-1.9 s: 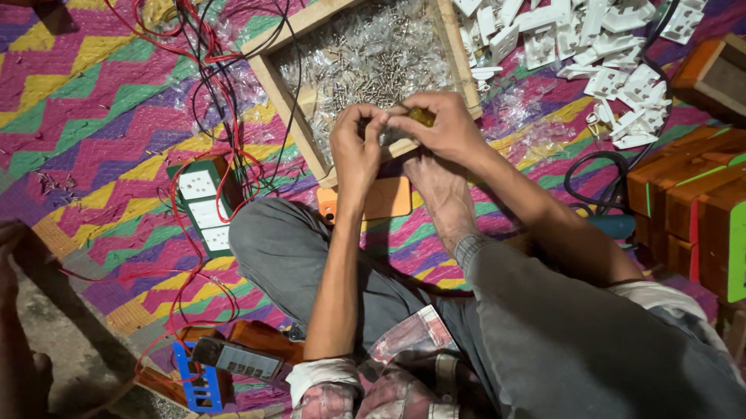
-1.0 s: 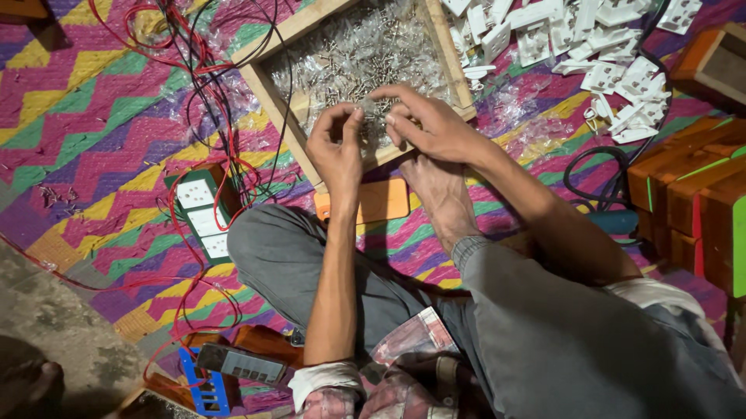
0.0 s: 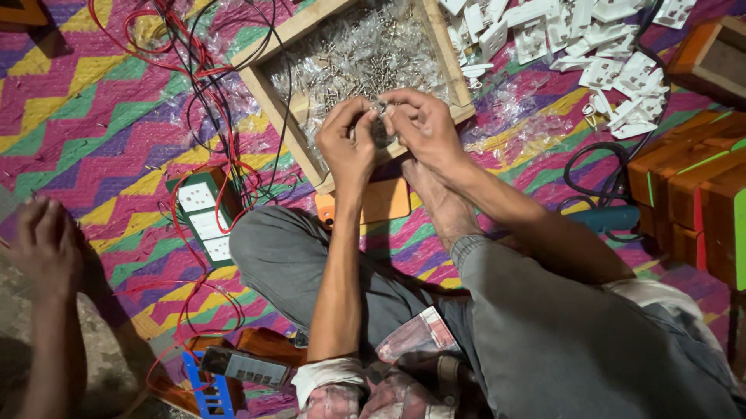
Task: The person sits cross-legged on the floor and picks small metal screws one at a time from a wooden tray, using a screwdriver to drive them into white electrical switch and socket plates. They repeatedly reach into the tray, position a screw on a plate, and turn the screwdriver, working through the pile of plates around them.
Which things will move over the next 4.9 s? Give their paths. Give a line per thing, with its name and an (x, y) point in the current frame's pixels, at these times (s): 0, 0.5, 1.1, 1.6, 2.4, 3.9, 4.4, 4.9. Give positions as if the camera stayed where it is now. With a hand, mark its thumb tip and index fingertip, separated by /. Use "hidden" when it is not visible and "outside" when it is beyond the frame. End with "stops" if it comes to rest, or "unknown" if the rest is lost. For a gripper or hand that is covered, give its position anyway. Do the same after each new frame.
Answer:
yellow-handled screwdriver: hidden hidden (424, 109) (416, 126) (434, 111) (415, 91) stops
small clear plastic screw packet: (380, 109) (387, 142) (388, 115) (383, 127) (372, 126) hidden hidden hidden
left hand: (366, 115)/(367, 105) (383, 133)/(385, 133) (386, 123)/(382, 117) (368, 122)/(367, 118) (366, 119)/(366, 116) (264, 94)/(238, 88) (234, 70)/(233, 76) (276, 72)/(266, 68)
right hand: (390, 113)/(380, 99) (496, 3)/(494, 15) (396, 113)/(397, 104) (393, 127)/(393, 125) (400, 114)/(396, 96) (391, 92)/(386, 88) stops

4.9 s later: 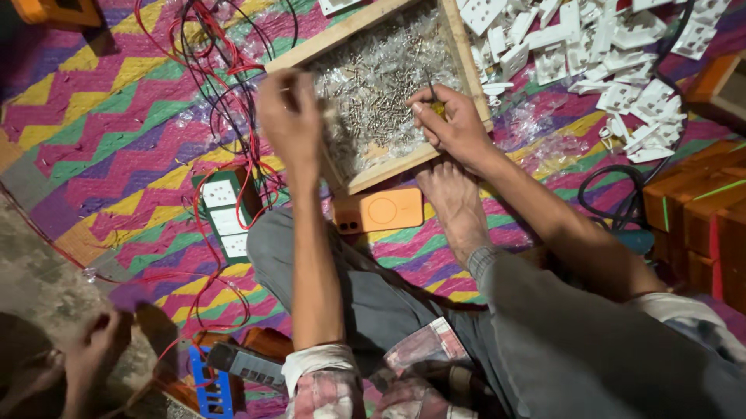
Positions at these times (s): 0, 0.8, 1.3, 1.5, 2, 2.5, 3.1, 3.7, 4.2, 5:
left hand: (305, 81)/(296, 77) (379, 101)/(373, 95) (385, 108)/(381, 94) (380, 114)/(378, 110) (388, 124)/(389, 125) (385, 119)/(391, 117) (385, 123)/(389, 122) (389, 123)/(389, 121) (405, 126)/(401, 122) (389, 123)/(387, 119)
right hand: (416, 110)/(410, 103) (418, 107)/(409, 102) (416, 108)/(408, 101) (415, 110)/(407, 103) (408, 123)/(406, 122) (406, 122)/(406, 117) (417, 107)/(416, 109) (409, 119)/(408, 120) (412, 117)/(418, 116) (404, 129)/(407, 129)

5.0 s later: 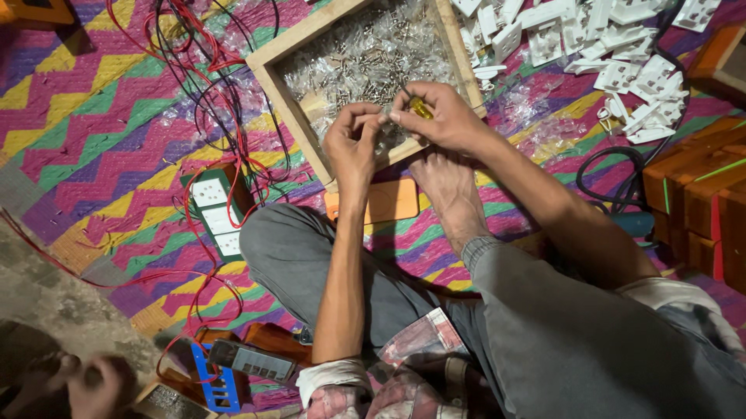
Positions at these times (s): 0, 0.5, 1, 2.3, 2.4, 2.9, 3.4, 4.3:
yellow-handled screwdriver: (418, 106) (427, 97) hidden (418, 118) (420, 121) (424, 115) (427, 109) (425, 124)
small clear plastic screw packet: (387, 116) (391, 109) (374, 106) (380, 113) (383, 114) (367, 124) (386, 112) (396, 107)
left hand: (378, 114)/(375, 110) (387, 114)/(387, 106) (356, 108)/(359, 104) (369, 121)/(369, 107) (370, 119)/(373, 106) (360, 118)/(358, 112) (380, 114)/(378, 108) (389, 111)/(389, 103)
right hand: (393, 119)/(397, 119) (395, 109)/(400, 97) (394, 118)/(381, 94) (393, 123)/(382, 113) (395, 123)/(384, 112) (473, 42)/(472, 21) (395, 117)/(394, 106) (410, 99)/(406, 95)

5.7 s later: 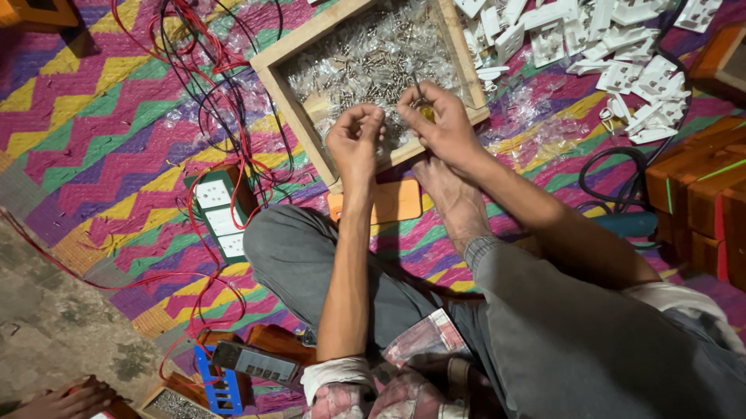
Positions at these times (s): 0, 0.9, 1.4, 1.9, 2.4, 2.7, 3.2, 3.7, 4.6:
yellow-handled screwdriver: (425, 109) (422, 109) (437, 92) (422, 105) (435, 111) (432, 114) hidden hidden (417, 95)
small clear plastic screw packet: (385, 116) (388, 111) (359, 116) (387, 114) (303, 115) hidden hidden hidden hidden
left hand: (378, 112)/(378, 109) (382, 114)/(382, 110) (362, 111)/(362, 111) (378, 113)/(379, 114) (298, 109)/(309, 123) (237, 130)/(250, 134) (317, 100)/(295, 92) (387, 100)/(382, 94) (388, 104)/(385, 99)
right hand: (400, 110)/(403, 107) (395, 112)/(399, 111) (410, 85)/(413, 89) (394, 109)/(397, 109) (430, 62)/(425, 91) (421, 68)/(418, 94) (388, 94)/(392, 68) (395, 84)/(403, 89) (397, 98)/(403, 96)

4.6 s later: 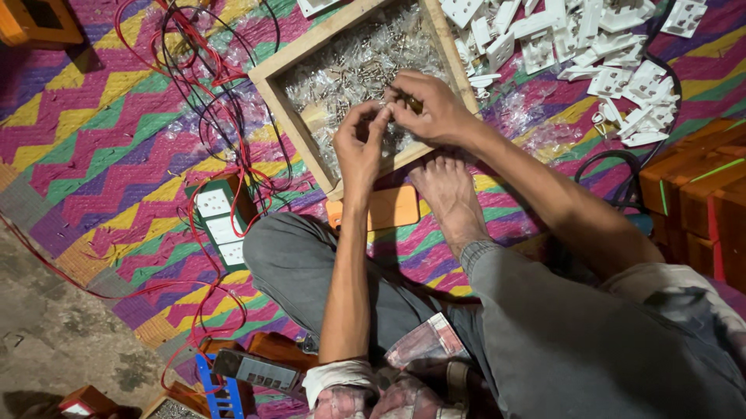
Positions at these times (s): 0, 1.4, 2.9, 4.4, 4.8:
yellow-handled screwdriver: (413, 104) (403, 110) (408, 100) (429, 85) (516, 77)
small clear plastic screw packet: (388, 106) (374, 109) (371, 107) (365, 125) (370, 116)
left hand: (384, 113)/(381, 108) (364, 128)/(359, 103) (367, 110)/(368, 111) (358, 131)/(361, 123) (365, 118)/(366, 113)
right hand: (393, 107)/(399, 105) (380, 112)/(379, 109) (379, 110)/(379, 97) (417, 72)/(418, 68) (535, 19)/(510, 52)

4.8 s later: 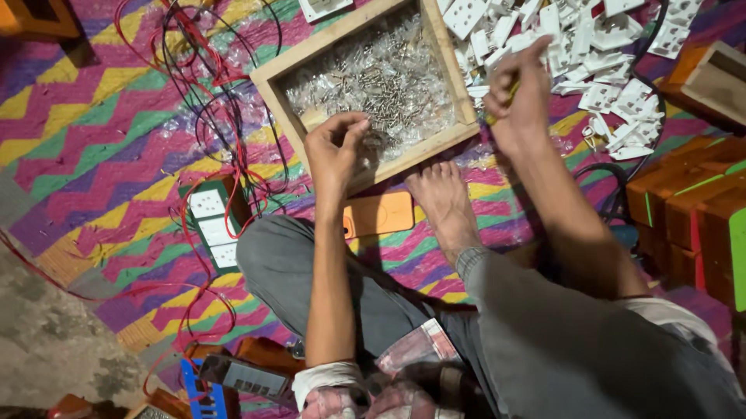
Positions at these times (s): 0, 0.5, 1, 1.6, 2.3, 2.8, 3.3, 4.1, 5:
yellow-handled screwdriver: (511, 91) (413, 122) (424, 107) (415, 116) (419, 120) (418, 115) (414, 119) (410, 128) hidden
small clear plastic screw packet: (368, 123) (375, 124) (348, 121) hidden hidden hidden hidden hidden hidden
left hand: (363, 125)/(364, 120) (369, 126)/(368, 124) (346, 118)/(344, 118) (220, 132)/(186, 134) (342, 134)/(333, 118) (367, 128)/(354, 116) (375, 129)/(375, 126) (379, 129)/(378, 127) (374, 143)/(363, 148)
right hand: (531, 36)/(506, 67) (381, 128)/(375, 118) (395, 108)/(392, 94) (391, 117)/(386, 99) (394, 128)/(402, 124) (398, 121)/(400, 116) (387, 129)/(382, 119) (389, 127)/(405, 127) (416, 165)/(415, 173)

